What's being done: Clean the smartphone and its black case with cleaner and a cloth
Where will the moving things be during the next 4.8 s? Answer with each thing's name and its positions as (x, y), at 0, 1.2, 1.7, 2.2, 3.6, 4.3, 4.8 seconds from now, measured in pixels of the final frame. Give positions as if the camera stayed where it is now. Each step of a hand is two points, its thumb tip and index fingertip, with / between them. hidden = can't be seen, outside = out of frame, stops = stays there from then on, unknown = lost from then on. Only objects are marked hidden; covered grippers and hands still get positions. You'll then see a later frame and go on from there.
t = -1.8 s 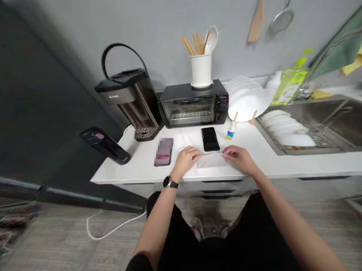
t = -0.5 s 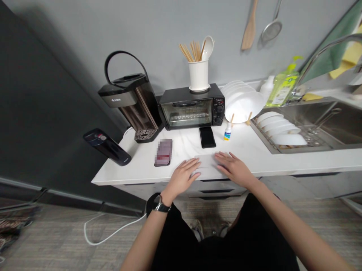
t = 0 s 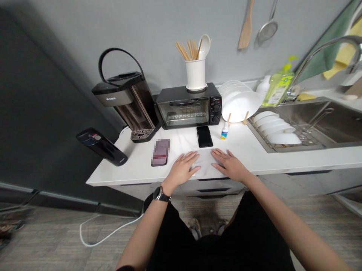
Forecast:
small white and blue spray bottle: (225, 131) (225, 132) (221, 164) (267, 160) (230, 151) (216, 154) (217, 155)
left hand: (200, 168)/(201, 155) (198, 165)/(197, 150) (218, 163)/(211, 168) (190, 168)/(181, 173) (195, 151)/(194, 153) stops
right hand: (214, 165)/(209, 152) (221, 132)/(223, 128) (215, 168)/(219, 164) (255, 165)/(256, 163) (228, 143)/(227, 134) (214, 156)/(206, 147) (217, 156)/(210, 149)

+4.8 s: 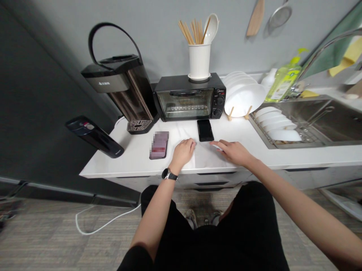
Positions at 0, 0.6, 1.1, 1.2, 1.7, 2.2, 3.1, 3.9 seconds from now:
small white and blue spray bottle: (219, 149) (224, 148) (229, 140) (230, 139) (235, 131) (232, 121) stops
left hand: (194, 144)/(195, 146) (195, 145)/(193, 143) (220, 172)/(217, 173) (223, 173)/(219, 171) (204, 156)/(202, 147) (204, 156)/(201, 146) (213, 158)/(210, 143) (198, 144)/(194, 130)
right hand: (218, 150)/(211, 144) (223, 151)/(216, 143) (220, 176)/(208, 167) (219, 176)/(208, 166) (229, 137)/(237, 118) (227, 127)/(237, 120) (223, 156)/(217, 146) (223, 138)/(219, 138)

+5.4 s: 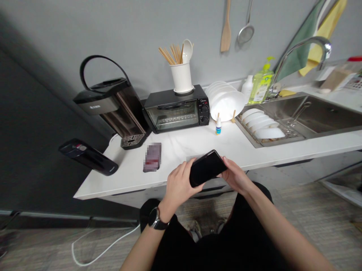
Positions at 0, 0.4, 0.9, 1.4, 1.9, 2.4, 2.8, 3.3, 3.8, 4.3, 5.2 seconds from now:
light grey cleaning cloth: (195, 157) (195, 157) (195, 157) (195, 157) (195, 157) (195, 157) (195, 157) (195, 157) (195, 157) (224, 144) (195, 159)
black smartphone: (207, 168) (206, 178) (207, 182) (207, 180) (206, 182) (201, 152) (199, 138) (197, 140) stops
black translucent phone case: (208, 169) (207, 179) (208, 183) (209, 179) (215, 170) (225, 170) (228, 176) (223, 169) (184, 166) (192, 162) (206, 158)
left hand: (200, 181)/(196, 159) (203, 192)/(196, 165) (202, 197)/(197, 171) (206, 197)/(197, 167) (206, 195)/(194, 168) unknown
right hand: (220, 157)/(212, 162) (225, 173)/(215, 172) (225, 174)/(218, 174) (213, 173)/(210, 171) (213, 168)/(210, 175) (237, 157)/(230, 159) (241, 162)/(234, 164) (236, 158)/(229, 160) (211, 152)/(212, 149) (235, 143)/(235, 145) (187, 175)/(187, 165)

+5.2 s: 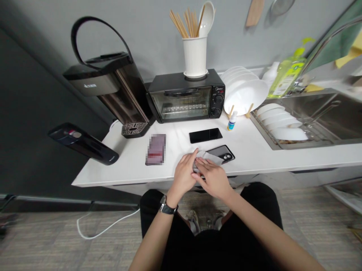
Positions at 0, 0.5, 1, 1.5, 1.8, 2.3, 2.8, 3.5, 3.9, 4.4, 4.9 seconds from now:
light grey cleaning cloth: (208, 159) (224, 156) (212, 155) (216, 162) (226, 155) (207, 157) (223, 158) (206, 159) (219, 162) (221, 153) (210, 163)
black translucent phone case: (216, 157) (211, 158) (213, 159) (210, 159) (210, 158) (215, 156) (210, 159) (216, 158) (213, 159) (209, 161) (217, 156)
left hand: (200, 169)/(200, 149) (206, 170)/(202, 150) (200, 167)/(201, 150) (202, 169)/(199, 150) (205, 170)/(200, 148) (197, 168)/(200, 149) (206, 172)/(200, 149) (198, 168)/(201, 150) (206, 173)/(202, 149) (207, 172)/(204, 149) (203, 171)/(202, 149)
right hand: (194, 174)/(194, 162) (225, 168)/(222, 155) (198, 164)/(206, 153) (214, 172)/(209, 163) (220, 163)/(220, 153) (189, 172)/(198, 157) (219, 171)/(216, 160) (188, 173)/(196, 160) (215, 175)/(212, 166) (206, 163)/(217, 150) (202, 181)/(200, 171)

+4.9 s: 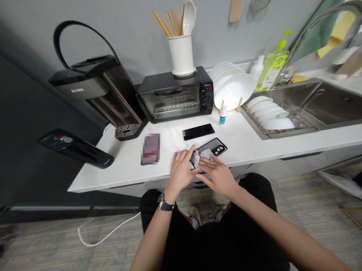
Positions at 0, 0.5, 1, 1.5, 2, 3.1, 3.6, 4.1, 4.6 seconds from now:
light grey cleaning cloth: (203, 157) (216, 149) (197, 158) (216, 153) (211, 148) (214, 146) (200, 159) (218, 150) (201, 155)
black translucent phone case: (209, 151) (204, 154) (210, 152) (206, 155) (203, 156) (204, 155) (211, 151) (206, 154) (210, 149)
right hand: (196, 175)/(195, 166) (214, 157)/(215, 147) (187, 172)/(188, 161) (215, 163)/(212, 154) (200, 155)/(208, 146) (209, 152)/(212, 144) (194, 171)/(191, 165) (217, 158)/(216, 148) (188, 162)/(193, 153)

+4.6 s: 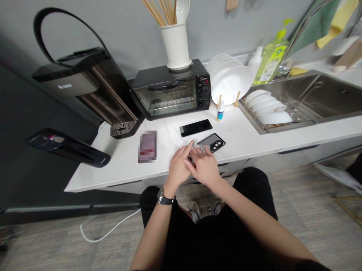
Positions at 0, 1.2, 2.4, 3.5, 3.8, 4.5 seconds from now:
right hand: (185, 159)/(191, 150) (184, 164)/(186, 157) (187, 160)/(188, 154) (187, 163)/(186, 155) (204, 163)/(199, 158) (183, 165)/(190, 152)

